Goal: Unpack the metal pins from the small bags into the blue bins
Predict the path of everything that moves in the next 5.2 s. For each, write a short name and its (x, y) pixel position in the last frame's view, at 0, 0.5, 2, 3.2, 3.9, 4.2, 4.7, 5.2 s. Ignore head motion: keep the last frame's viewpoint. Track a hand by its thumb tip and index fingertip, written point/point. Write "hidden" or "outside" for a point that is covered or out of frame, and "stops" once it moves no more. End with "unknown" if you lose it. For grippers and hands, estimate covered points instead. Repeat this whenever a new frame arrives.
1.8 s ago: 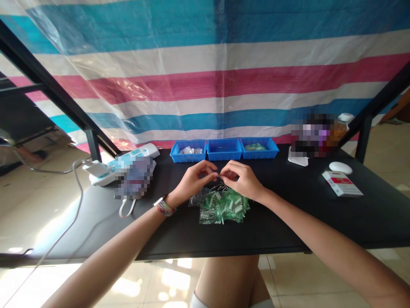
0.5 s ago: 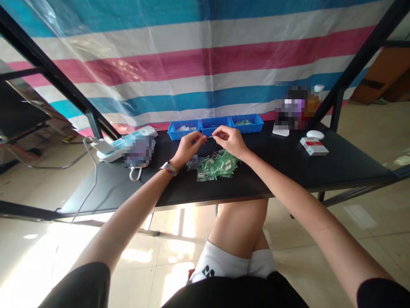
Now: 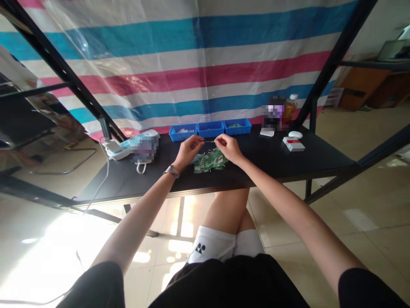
thin metal pin: (209, 141) (213, 143) (209, 129) hidden hidden hidden hidden hidden
thin metal pin: hidden hidden hidden hidden (209, 144) (208, 138) (208, 137) (209, 135)
left hand: (204, 143)/(204, 141) (208, 144)/(207, 145) (205, 131)/(205, 137) (209, 150)/(211, 149) (209, 144)/(208, 147) (206, 138)/(206, 144) (206, 138)/(205, 141) (207, 138)/(206, 140)
right hand: (215, 141)/(215, 143) (218, 144)/(217, 143) (211, 131)/(213, 129) (214, 133)/(213, 135) (212, 147)/(211, 147) (210, 141)/(211, 139) (209, 137)/(212, 136) (209, 132)/(214, 137)

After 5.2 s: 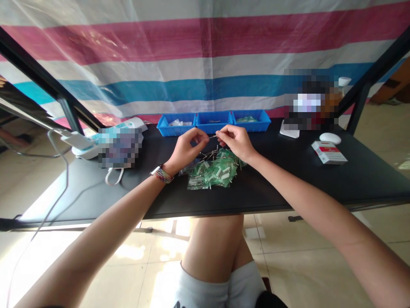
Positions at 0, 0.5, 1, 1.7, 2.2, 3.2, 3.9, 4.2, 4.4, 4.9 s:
thin metal pin: hidden hidden hidden hidden (218, 143) (212, 136) (216, 122) (224, 121) (222, 123) hidden
left hand: (210, 140)/(207, 141) (209, 137)/(206, 141) (204, 130)/(202, 137) (198, 117)/(201, 114) (203, 139)/(206, 139) (209, 138)/(207, 135) (203, 135)/(204, 137) (198, 151)/(203, 150) stops
right hand: (214, 132)/(220, 139) (214, 139)/(219, 139) (216, 130)/(220, 136) (225, 143)/(213, 148) (225, 143)/(225, 143) (215, 134)/(219, 136) (221, 123)/(223, 124) (234, 121)/(229, 122) (229, 126)/(225, 129) (225, 131)/(221, 134)

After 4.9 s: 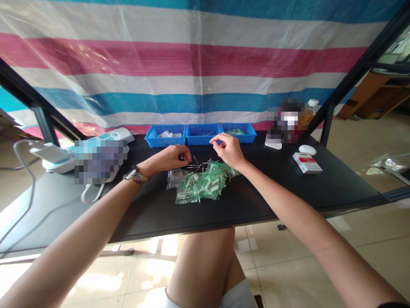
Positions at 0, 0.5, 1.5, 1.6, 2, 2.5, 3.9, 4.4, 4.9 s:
thin metal pin: (194, 158) (193, 151) (199, 146) (200, 147) (210, 131) hidden hidden hidden hidden
left hand: (188, 162)/(189, 162) (193, 145)/(191, 145) (198, 148)/(193, 152) (198, 148)/(194, 153) (192, 158)/(193, 159) (189, 166)/(193, 165) (196, 150)/(193, 148) (196, 149)/(192, 151) (195, 145)/(193, 154)
right hand: (214, 143)/(211, 146) (205, 152)/(203, 151) (203, 149)/(205, 147) (203, 150)/(205, 149) (210, 132)/(211, 133) (210, 143)/(208, 148) (202, 147)/(204, 150) (202, 144)/(206, 150) (205, 149)/(208, 148)

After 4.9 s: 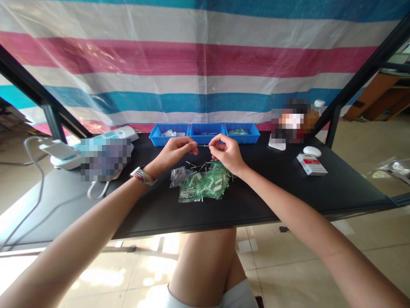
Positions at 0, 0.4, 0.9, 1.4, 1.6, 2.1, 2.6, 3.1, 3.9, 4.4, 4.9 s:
thin metal pin: (203, 145) (203, 148) (208, 132) hidden hidden hidden hidden hidden hidden hidden hidden
left hand: (199, 144)/(196, 153) (195, 142)/(195, 153) (188, 166)/(195, 165) (192, 159)/(195, 157) (199, 154)/(196, 152) (201, 153)/(198, 147) (199, 146)/(193, 151) (197, 145)/(195, 152) (192, 160)/(199, 157) (200, 147)/(195, 149) (201, 149)/(197, 148)
right hand: (208, 148)/(212, 147) (207, 150)/(212, 148) (218, 136)/(214, 133) (213, 147)/(209, 147) (206, 156)/(205, 153) (206, 150)/(208, 153) (206, 148)/(209, 148) (209, 145)/(212, 146) (218, 142)/(215, 143) (207, 151)/(205, 151) (205, 145)/(210, 154)

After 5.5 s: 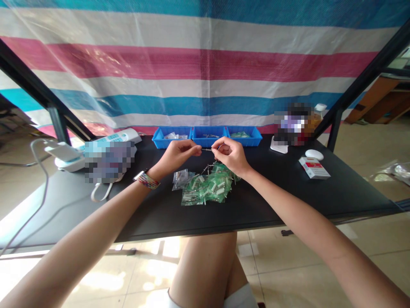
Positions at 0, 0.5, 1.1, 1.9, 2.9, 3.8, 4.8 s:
thin metal pin: (206, 150) (206, 151) (216, 137) hidden hidden hidden hidden
left hand: (204, 148)/(199, 155) (204, 147)/(201, 156) (206, 169)/(211, 164) (207, 154)/(208, 147) (205, 147)/(200, 156) (208, 168)/(213, 165) (205, 150)/(202, 159)
right hand: (211, 151)/(214, 150) (210, 155)/(214, 155) (222, 140)/(221, 144) (207, 156)/(207, 157) (210, 152)/(214, 151) (217, 149)/(213, 149) (209, 151)/(211, 152)

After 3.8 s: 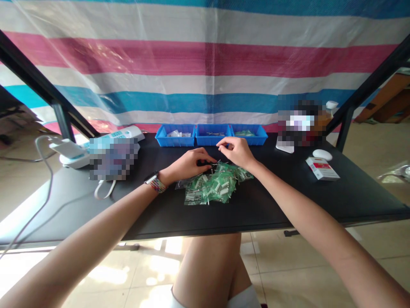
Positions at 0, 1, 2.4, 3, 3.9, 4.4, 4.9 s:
thin metal pin: hidden (211, 149) (223, 134) hidden hidden hidden hidden
thin metal pin: hidden hidden hidden (211, 153) (215, 163) (217, 163) (212, 155)
left hand: (212, 167)/(217, 164) (209, 148)/(206, 157) (210, 168)/(213, 169) (208, 154)/(209, 156) (212, 168)/(214, 164) (215, 169)/(213, 164) (207, 157)/(208, 158)
right hand: (221, 147)/(217, 148) (214, 150)/(216, 151) (232, 134)/(228, 137) (214, 156)/(212, 154) (219, 160)/(214, 162) (223, 157)/(218, 158) (217, 155)/(214, 154)

